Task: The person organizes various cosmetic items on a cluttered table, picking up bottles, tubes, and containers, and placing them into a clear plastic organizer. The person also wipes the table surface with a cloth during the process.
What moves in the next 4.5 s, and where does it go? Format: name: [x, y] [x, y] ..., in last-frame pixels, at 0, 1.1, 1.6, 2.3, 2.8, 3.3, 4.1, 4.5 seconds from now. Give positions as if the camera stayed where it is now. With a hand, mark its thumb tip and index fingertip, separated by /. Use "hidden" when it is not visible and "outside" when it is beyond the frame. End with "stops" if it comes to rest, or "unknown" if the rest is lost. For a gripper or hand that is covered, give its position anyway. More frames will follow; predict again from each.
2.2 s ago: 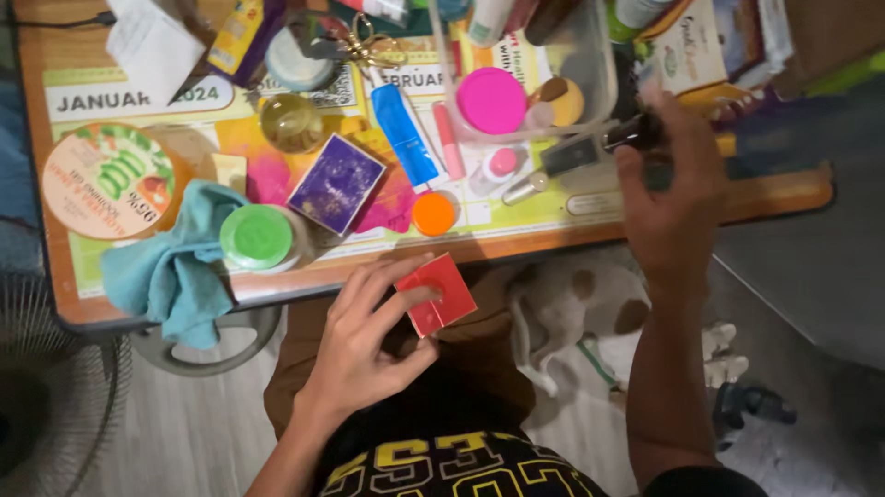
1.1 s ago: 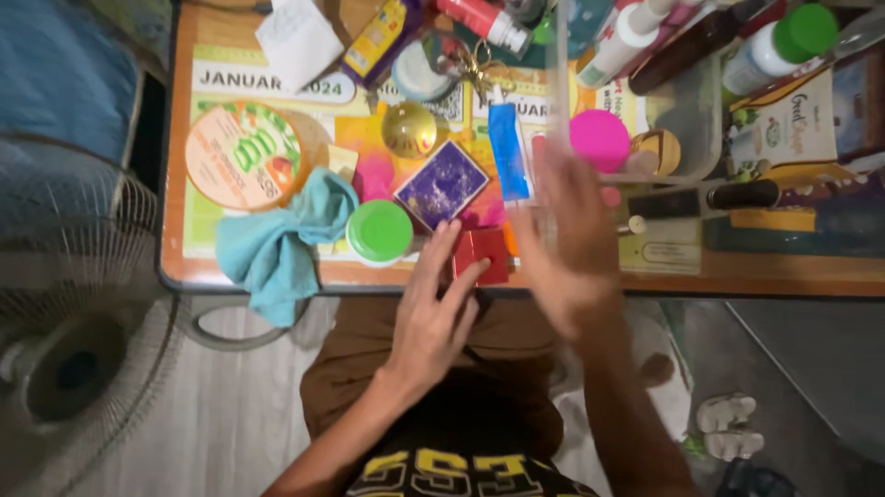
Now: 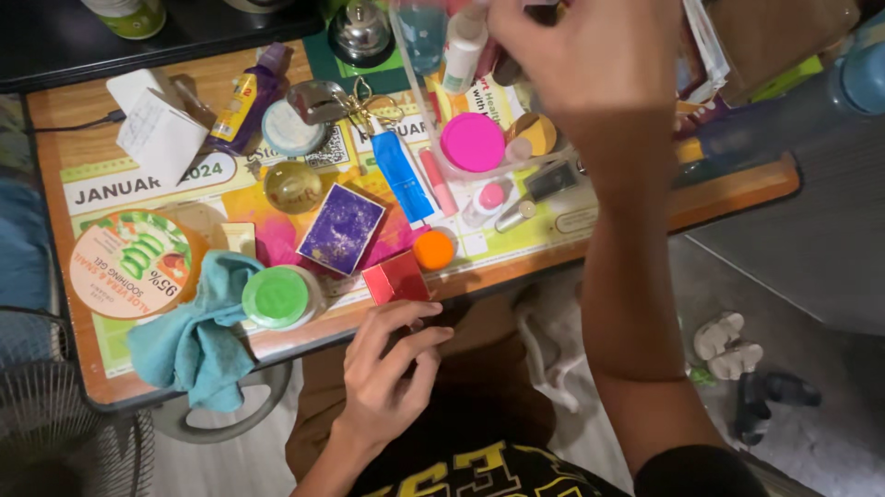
clear bottle with black cap: [556, 178] [556, 178] [556, 178] [556, 178] [556, 178] [579, 177] [571, 58] [560, 56]
white spray bottle: [465, 48] [465, 48] [465, 48] [475, 36] [470, 36] [475, 65] stops
left hand: [430, 342]/[439, 329] [420, 333]/[429, 322] [435, 324]/[447, 310] [478, 94]/[476, 90] [476, 98]/[478, 82] [443, 313]/[459, 303] [434, 329]/[441, 322] [441, 331]/[454, 322]
right hand: [505, 5]/[507, 18] [489, 16]/[509, 35] [570, 233]/[576, 225] [570, 229]/[576, 221] [593, 218]/[621, 193] [603, 188]/[628, 157] [601, 45]/[615, 21] [596, 44]/[609, 16]

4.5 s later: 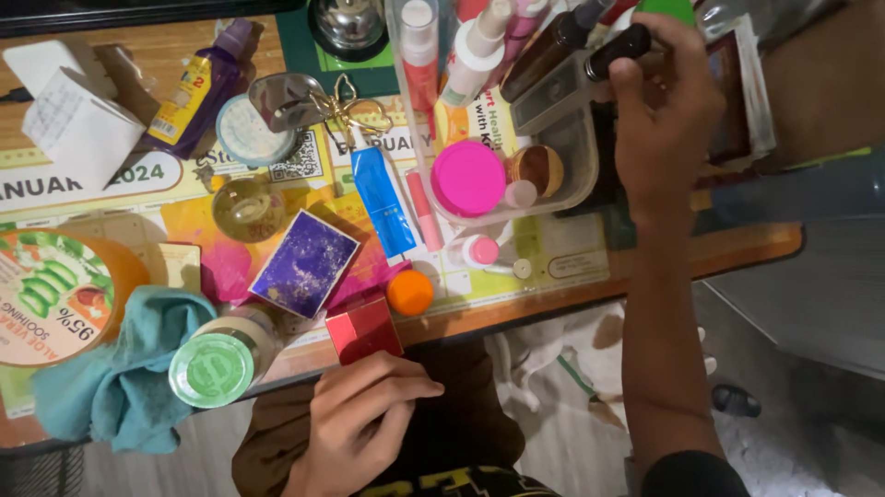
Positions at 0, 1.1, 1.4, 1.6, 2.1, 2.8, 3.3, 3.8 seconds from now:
slim silver tube: [507, 269] [637, 203] [573, 142] [602, 134] [520, 251] [508, 262] stops
small container with orange lid: [409, 293] [409, 293] [409, 293] [409, 293] [409, 293] [409, 293] [413, 284] [484, 301]
left hand: [412, 388]/[428, 385] [389, 365]/[399, 354] [385, 364]/[395, 351] [382, 361]/[393, 349] [381, 358]/[390, 347] [377, 374]/[379, 355] [375, 378]/[381, 358] [373, 387]/[384, 373]
right hand: [618, 63]/[639, 32] [642, 202]/[667, 182] [589, 132]/[606, 108] [627, 137]/[649, 119] [522, 258]/[538, 234] [406, 285]/[403, 256] [428, 313]/[420, 259] [480, 319]/[497, 265]

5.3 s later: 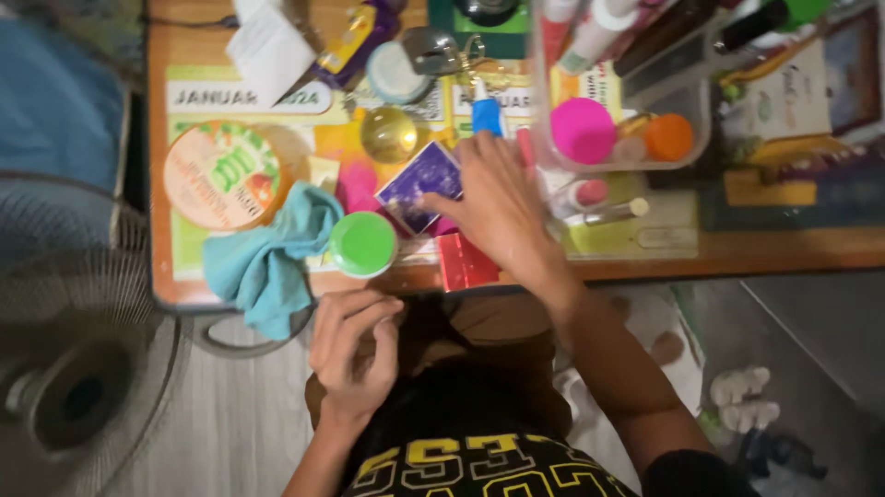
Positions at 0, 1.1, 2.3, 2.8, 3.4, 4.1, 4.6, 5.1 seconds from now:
purple box: [420, 188] [559, 39] [548, 51] stops
left hand: [386, 309]/[389, 301] [429, 313]/[440, 305] [438, 316]/[448, 308] [449, 322]/[460, 314] [542, 226]/[528, 160] [548, 165]/[511, 65] [548, 168]/[534, 64] [552, 169]/[535, 66]
right hand: [425, 202]/[460, 156] [543, 45]/[589, 4] [521, 69]/[559, 63] [562, 126]/[582, 86] [562, 116]/[575, 81] [571, 105]/[576, 92] [569, 108]/[576, 98] [578, 104]/[583, 85]

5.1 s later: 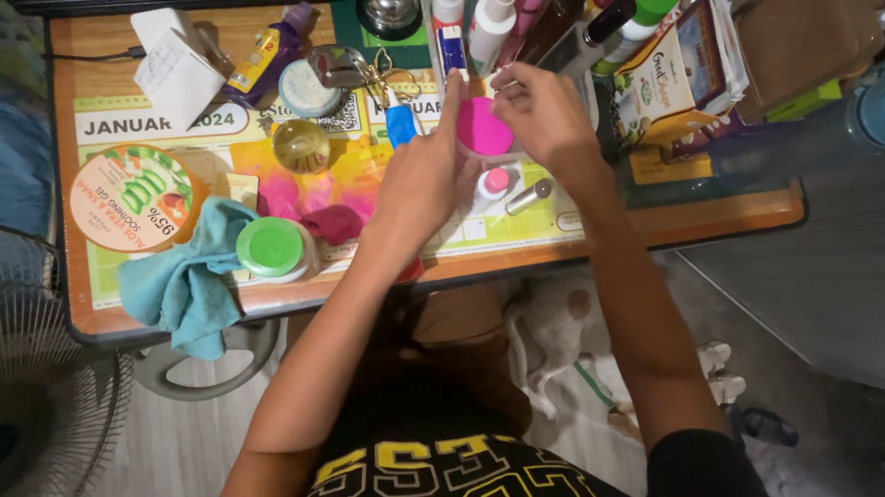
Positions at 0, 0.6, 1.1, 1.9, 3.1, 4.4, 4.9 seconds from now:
small red box: [411, 269] [411, 269] [389, 245] [536, 73] [535, 60] [493, 85] [501, 76]
white spray bottle: [491, 28] [491, 28] [491, 28] [491, 28] hidden [428, 116] [423, 167]
left hand: [478, 166]/[447, 71] [433, 301]/[436, 268] [326, 317]/[321, 304] [432, 272]/[444, 250] outside [424, 121]/[409, 75] [426, 176]/[409, 126]
right hand: [495, 104]/[498, 86] [497, 149]/[500, 133] [394, 282]/[375, 208] [539, 118]/[547, 31] [537, 102]/[550, 17] [519, 74]/[486, 55] [502, 205]/[497, 172]

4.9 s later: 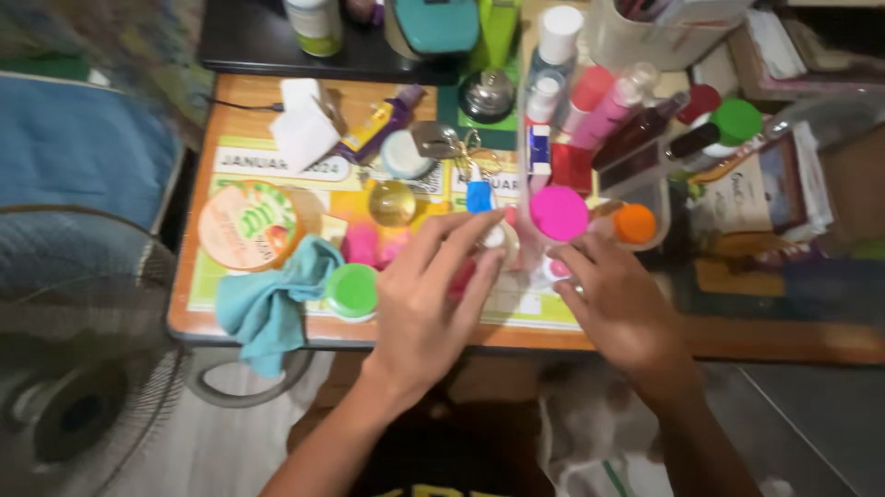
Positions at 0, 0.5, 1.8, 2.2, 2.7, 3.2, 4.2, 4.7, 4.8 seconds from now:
white spray bottle: [495, 243] [499, 277] [494, 292] [488, 304] [483, 316] [484, 313] [471, 325] stops
white bottle with pink cap: [557, 268] [647, 234] [617, 152] [618, 136] [563, 123] stops
pink lip gloss tube: [512, 217] [512, 217] [512, 217] [512, 217] [512, 217] [512, 217] [542, 236] [559, 121] [557, 121]
left hand: [497, 252]/[492, 210] [502, 285]/[501, 246] [492, 306]/[491, 271] [485, 317]/[490, 283] [482, 327]/[486, 295] [482, 319]/[485, 286] [471, 332]/[475, 296] stops
right hand: [554, 285]/[553, 254] [664, 255]/[665, 228] [647, 172]/[656, 147] [649, 138]/[656, 122] [572, 108]/[577, 98] [586, 174]/[594, 152] [572, 281]/[564, 254] [565, 106]/[565, 99] [563, 108]/[562, 99]

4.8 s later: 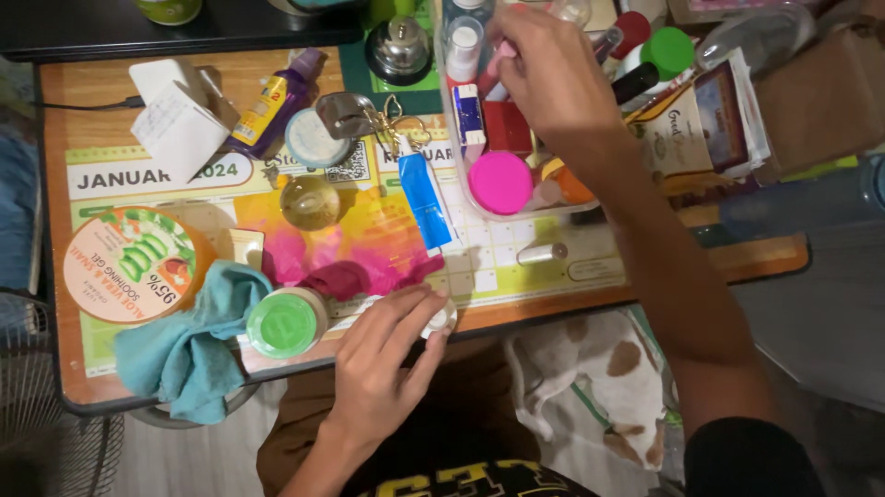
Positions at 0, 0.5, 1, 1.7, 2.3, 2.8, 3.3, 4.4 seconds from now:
white spray bottle: [440, 319] [440, 319] [442, 309] [459, 302] stops
slim silver tube: [542, 254] [542, 254] [542, 254] [639, 124] [533, 75] [522, 87] [521, 79] [521, 79]
left hand: [439, 328]/[437, 293] [440, 327]/[437, 291] [442, 322]/[440, 286] [460, 312]/[458, 280] stops
right hand: [498, 50]/[495, 38] [505, 65]/[505, 47] [534, 72]/[539, 65] [646, 131]/[667, 114] [533, 75]/[544, 49] [536, 87]/[534, 66] [499, 139]/[513, 118] [497, 139]/[516, 117]

